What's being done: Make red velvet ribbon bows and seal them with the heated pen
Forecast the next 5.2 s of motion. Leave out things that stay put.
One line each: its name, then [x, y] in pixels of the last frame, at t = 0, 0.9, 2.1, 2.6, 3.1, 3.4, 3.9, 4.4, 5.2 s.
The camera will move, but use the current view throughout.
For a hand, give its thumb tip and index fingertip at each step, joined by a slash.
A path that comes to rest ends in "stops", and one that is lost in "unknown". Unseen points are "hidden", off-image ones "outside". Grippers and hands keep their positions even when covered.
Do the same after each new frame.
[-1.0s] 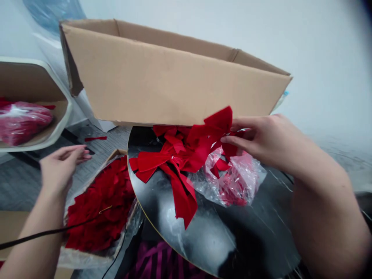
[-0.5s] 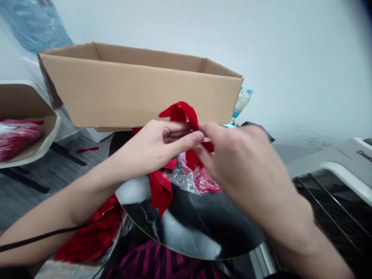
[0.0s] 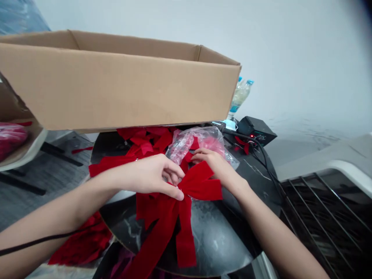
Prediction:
red velvet bow: [177, 192] [183, 185] [183, 185] [182, 194] [190, 206] [200, 195] [209, 182] stops
short red velvet strip: hidden [216, 150] [201, 158] [199, 196] [212, 218] [218, 194] [206, 179] [207, 180] [210, 180]
left hand: [186, 195]/[182, 186] [203, 159]/[203, 134] [200, 162]/[200, 151] [185, 193]/[181, 182] [196, 212]/[193, 196] [209, 197]/[211, 198] [210, 186]/[209, 175] [209, 176]/[197, 180] [209, 173]/[205, 174]
right hand: [198, 158]/[193, 158] [221, 149]/[220, 147] [205, 162]/[202, 155] [208, 199]/[204, 200] [216, 220]/[213, 222] [227, 193]/[223, 195] [209, 188]/[207, 190] [208, 186]/[204, 185] [210, 185]/[211, 187]

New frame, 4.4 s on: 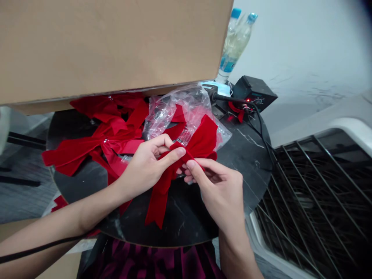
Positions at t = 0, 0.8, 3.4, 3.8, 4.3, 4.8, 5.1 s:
red velvet bow: [184, 155] [186, 154] [171, 150] [164, 146] [168, 158] [167, 162] [169, 165]
short red velvet strip: [186, 155] [190, 155] [185, 149] [180, 145] [184, 161] [182, 168] [184, 172]
left hand: [188, 149]/[174, 156] [187, 146]/[183, 148] [174, 147]/[165, 149] [169, 145]/[161, 143] [180, 158]/[165, 154] [174, 157]/[165, 158] [177, 160]/[171, 160]
right hand: [187, 162]/[184, 162] [190, 160]/[191, 163] [198, 220]/[190, 212] [247, 173]/[260, 157] [188, 173]/[188, 174] unknown

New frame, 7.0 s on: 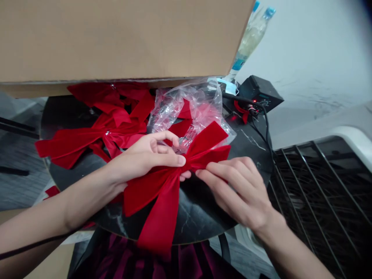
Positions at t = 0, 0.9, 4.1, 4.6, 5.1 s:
red velvet bow: [183, 167] [184, 155] [180, 158] stops
short red velvet strip: [190, 164] [186, 152] [179, 154] stops
black corded heated pen: [238, 98] [238, 98] [225, 178] [222, 179] [240, 131]
left hand: [190, 161]/[180, 148] [185, 151]/[175, 137] [179, 155]/[186, 151] stops
right hand: [207, 176]/[198, 170] [235, 190]/[231, 191] [214, 177]/[215, 172] [209, 173]/[209, 171] unknown

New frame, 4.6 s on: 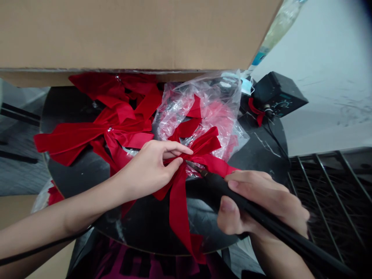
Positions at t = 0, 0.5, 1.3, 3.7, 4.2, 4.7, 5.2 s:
red velvet bow: [103, 133] [103, 133] [103, 133] [104, 136] [26, 111] [147, 173] [166, 173]
black corded heated pen: [250, 208] [262, 145] [269, 106] [281, 140] stops
left hand: [186, 159]/[195, 154] [185, 158]/[192, 153] [190, 160]/[192, 154] [21, 148]/[24, 145] outside [131, 170]/[145, 161] [200, 127]/[195, 119]

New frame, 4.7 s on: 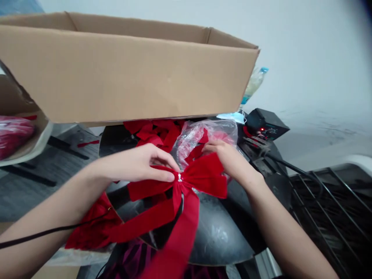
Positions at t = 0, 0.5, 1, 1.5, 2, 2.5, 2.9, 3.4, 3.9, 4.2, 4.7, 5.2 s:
red velvet bow: [180, 182] [190, 184] [190, 184] [190, 184] [190, 184] [190, 184] [187, 188] [190, 202] [193, 206] [201, 204] [208, 183] [212, 182]
short red velvet strip: hidden [215, 151] [212, 149] [211, 146] [210, 149] [210, 152] [208, 207] [207, 198] [213, 208] [216, 223] [222, 184] [210, 175]
left hand: [174, 177]/[179, 174] [211, 152]/[207, 147] [213, 158]/[217, 144] [209, 150]/[208, 141] [206, 153]/[207, 143] [205, 152]/[206, 144] [184, 187]/[189, 179] [184, 197]/[187, 202] [195, 198]/[196, 184] [208, 214]/[209, 188] [210, 173]/[211, 188] [213, 178]/[211, 175]
right hand: [207, 150]/[202, 154] [220, 152]/[223, 153] [222, 154]/[217, 150] [218, 149]/[219, 141] [215, 152]/[212, 147] [211, 155]/[207, 152] [216, 207]/[211, 211] [213, 201]/[209, 202] [217, 216]/[215, 216] [222, 224]/[218, 227] [244, 194]/[236, 191] [214, 181]/[209, 182]

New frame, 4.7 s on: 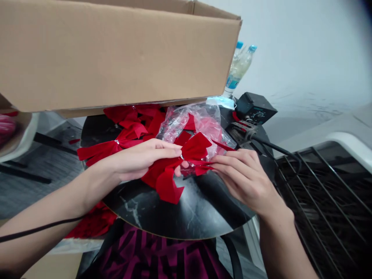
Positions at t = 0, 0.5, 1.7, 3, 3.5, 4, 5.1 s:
red velvet bow: [180, 160] [185, 160] [188, 152] [192, 158] [196, 157] [188, 161] [171, 143]
short red velvet strip: [201, 164] [187, 155] [189, 150] [195, 161] [196, 160] [189, 159] [171, 141]
left hand: [185, 153]/[186, 166] [189, 158]/[187, 155] [188, 145]/[185, 142] [190, 164]/[191, 156] [189, 160]/[182, 150] [189, 168]/[185, 161] [174, 148]/[165, 144]
right hand: [221, 172]/[213, 169] [189, 160]/[187, 163] [193, 159]/[196, 161] [197, 164]/[203, 167] [203, 167]/[207, 165] [204, 176]/[200, 168] [187, 167]/[188, 166]

